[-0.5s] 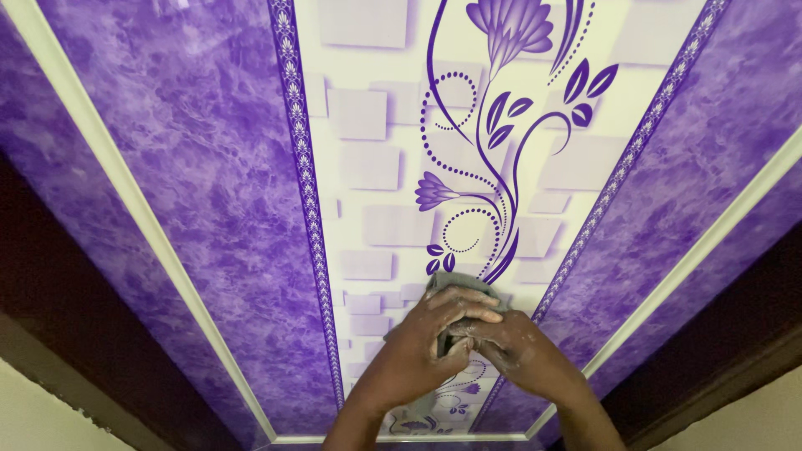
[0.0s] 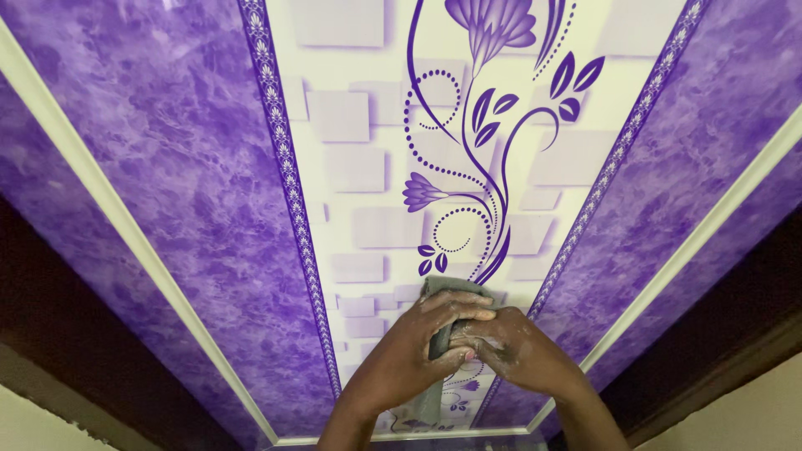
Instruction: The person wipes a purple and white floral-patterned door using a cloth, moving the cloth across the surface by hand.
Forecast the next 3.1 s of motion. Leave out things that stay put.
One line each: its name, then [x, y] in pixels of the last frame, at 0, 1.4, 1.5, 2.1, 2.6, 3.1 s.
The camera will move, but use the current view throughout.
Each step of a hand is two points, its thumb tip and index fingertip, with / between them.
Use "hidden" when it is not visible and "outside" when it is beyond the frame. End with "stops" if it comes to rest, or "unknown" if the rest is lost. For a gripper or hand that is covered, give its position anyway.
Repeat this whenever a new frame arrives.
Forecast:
gray-green cleaning cloth: [441, 333] [452, 323] [455, 323] [397, 258] [224, 240] [566, 53]
left hand: [471, 362]/[490, 310] [455, 355]/[450, 294] [443, 346]/[426, 280] [387, 282]/[347, 246] [221, 280]/[159, 254] [222, 228]/[135, 178]
right hand: [476, 352]/[464, 329] [479, 333]/[468, 324] [496, 324]/[484, 310] [395, 269]/[420, 224] [210, 263]/[153, 196] [538, 66]/outside

